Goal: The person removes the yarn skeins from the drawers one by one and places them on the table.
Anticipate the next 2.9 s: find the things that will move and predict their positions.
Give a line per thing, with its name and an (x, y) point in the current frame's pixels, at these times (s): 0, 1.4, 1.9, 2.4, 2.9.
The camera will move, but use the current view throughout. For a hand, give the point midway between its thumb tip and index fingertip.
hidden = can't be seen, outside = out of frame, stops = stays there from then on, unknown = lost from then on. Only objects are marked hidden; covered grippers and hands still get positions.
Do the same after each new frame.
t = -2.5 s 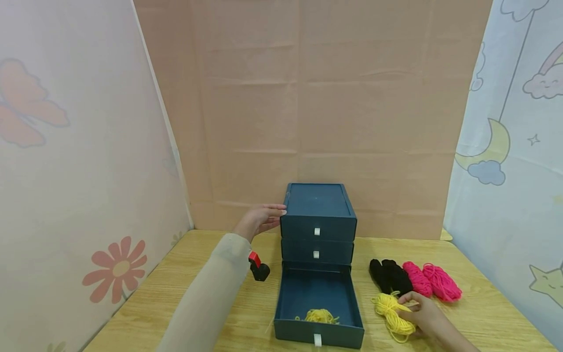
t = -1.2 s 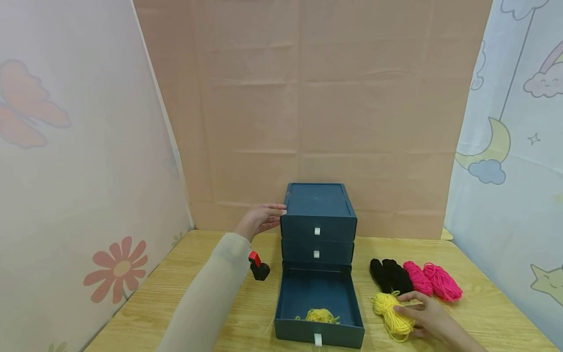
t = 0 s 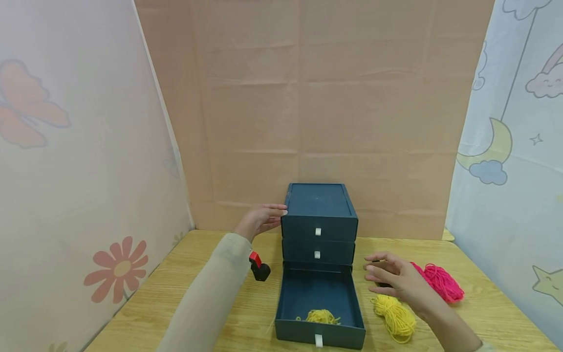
small yellow yarn skein: (320, 319) (320, 319) (318, 319) (315, 305) (340, 265)
right hand: (374, 268) (320, 317) (323, 324) (326, 305) (354, 268)

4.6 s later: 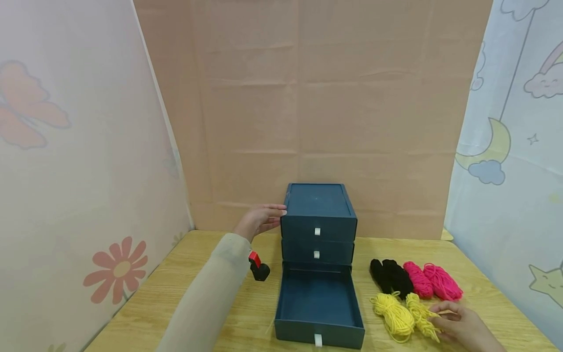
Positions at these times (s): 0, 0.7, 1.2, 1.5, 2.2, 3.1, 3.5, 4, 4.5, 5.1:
right hand: (437, 323) (438, 329) (436, 324) (434, 320) (443, 313) (384, 303) (352, 336) outside outside outside

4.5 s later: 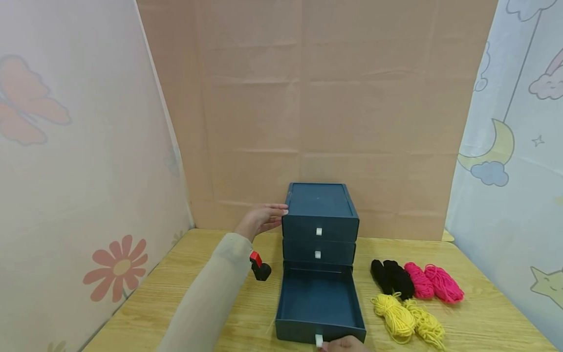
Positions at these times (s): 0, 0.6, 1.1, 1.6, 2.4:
dark blue drawer with white tab: (320, 309) (320, 306) (319, 294) (318, 281) (318, 270)
right hand: outside outside (322, 337) (320, 317) (321, 289)

